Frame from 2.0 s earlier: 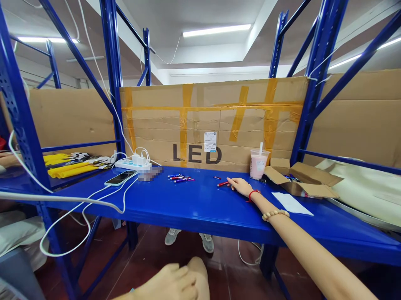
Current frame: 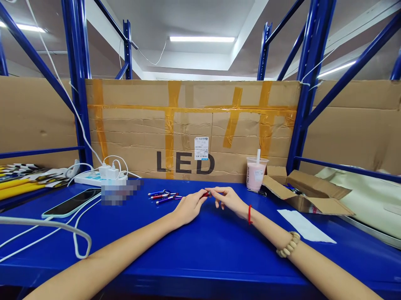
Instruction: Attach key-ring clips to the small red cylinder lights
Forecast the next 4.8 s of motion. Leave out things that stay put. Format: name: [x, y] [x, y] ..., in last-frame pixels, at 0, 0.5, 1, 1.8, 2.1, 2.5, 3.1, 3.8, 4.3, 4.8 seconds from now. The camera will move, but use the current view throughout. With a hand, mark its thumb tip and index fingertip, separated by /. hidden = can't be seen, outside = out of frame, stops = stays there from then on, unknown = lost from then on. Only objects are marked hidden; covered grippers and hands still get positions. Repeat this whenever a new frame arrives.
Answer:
small red cylinder light: [206, 194] [211, 202] [210, 200] [210, 197] [209, 197] [208, 195] [201, 194] [203, 196] [205, 197] [206, 199]
silver key-ring clip: hidden [216, 201] [213, 198] [213, 195] [212, 195] [211, 192] [206, 193] [208, 195] [209, 196] [210, 198]
left hand: [207, 197]/[212, 193] [209, 205]/[215, 202] [207, 203]/[212, 200] [207, 201]/[215, 195] [207, 201]/[214, 195] [206, 198]/[211, 196] [203, 196]/[206, 196] [204, 198]/[207, 200] [206, 199]/[209, 201] [207, 200]/[210, 202]
right hand: [211, 191]/[205, 190] [215, 203]/[218, 205] [212, 199]/[215, 203] [212, 195]/[215, 201] [212, 195]/[214, 200] [212, 190]/[210, 196] [211, 195]/[209, 191] [211, 196]/[209, 194] [211, 198]/[211, 197] [212, 199]/[212, 198]

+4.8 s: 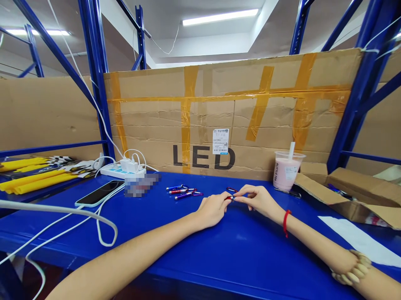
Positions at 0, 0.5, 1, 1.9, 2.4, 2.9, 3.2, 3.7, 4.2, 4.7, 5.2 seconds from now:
small red cylinder light: [228, 197] [228, 199] [228, 201] [229, 199] [227, 197] [232, 204] stops
silver key-ring clip: [232, 197] [233, 199] [234, 201] [233, 199] [232, 196] [236, 204] stops
left hand: [229, 200]/[232, 201] [229, 202]/[230, 202] [230, 203]/[230, 204] [229, 202]/[234, 203] [227, 198]/[229, 202] [232, 205]/[234, 208] [231, 208]/[233, 207] [231, 209]/[232, 207] [232, 208]/[239, 206] [232, 208]/[237, 208] [232, 208]/[235, 208]
right hand: [235, 199]/[234, 198] [235, 200]/[235, 199] [235, 200]/[236, 202] [234, 200]/[234, 205] [234, 197]/[234, 196] [238, 204]/[239, 204] [236, 207]/[238, 206] [237, 207]/[239, 210] stops

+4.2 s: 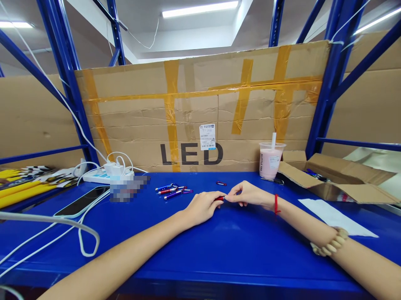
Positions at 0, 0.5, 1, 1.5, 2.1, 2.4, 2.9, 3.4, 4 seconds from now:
left hand: [221, 202]/[228, 199] [221, 202]/[226, 201] [221, 202]/[224, 201] [221, 201]/[222, 202] [219, 197]/[218, 199] [219, 197]/[217, 198] [218, 197]/[216, 199] [218, 196]/[217, 197] [221, 199]/[225, 197]
right hand: [224, 199]/[227, 202] [224, 201]/[228, 204] [224, 200]/[227, 204] [224, 198]/[227, 203] [223, 189]/[225, 198] [222, 192]/[222, 196] [221, 193]/[220, 194] [221, 192]/[219, 193] [223, 193]/[222, 191]

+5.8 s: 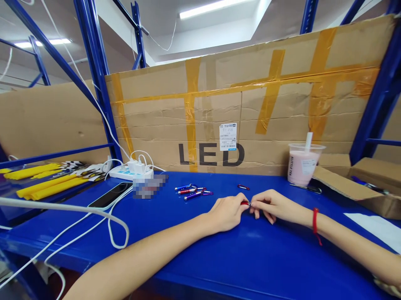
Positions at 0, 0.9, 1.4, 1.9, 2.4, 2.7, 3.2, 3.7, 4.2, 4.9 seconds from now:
small red cylinder light: [244, 203] [245, 199] [244, 198] [242, 197] [241, 196] [241, 197] [243, 199] stops
silver key-ring clip: [249, 204] hidden hidden hidden [245, 196] [245, 197] [247, 198] [247, 198] [248, 199] hidden
left hand: [246, 206]/[246, 204] [245, 202]/[250, 201] [244, 202]/[248, 200] [242, 201]/[243, 200] [240, 199]/[241, 197] [241, 200]/[242, 199] [244, 201]/[243, 202] [245, 201]/[245, 201] [247, 202]/[247, 202] [247, 202]/[251, 204]
right hand: [248, 204]/[252, 214] [248, 197]/[260, 211] [246, 198]/[257, 212] [246, 197]/[254, 205] [248, 199]/[248, 194] [249, 199]/[248, 197] [251, 199]/[250, 199] [251, 199]/[251, 198] [250, 199]/[252, 201] [248, 197]/[253, 204]

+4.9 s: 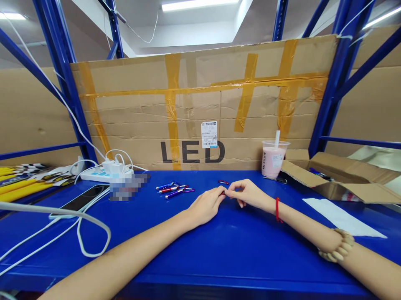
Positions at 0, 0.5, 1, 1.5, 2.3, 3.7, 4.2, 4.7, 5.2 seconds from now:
right hand: [224, 191]/[229, 198] [224, 191]/[228, 195] [225, 191]/[227, 191] [224, 192]/[228, 193] [225, 188]/[225, 190] [228, 195]/[229, 196] stops

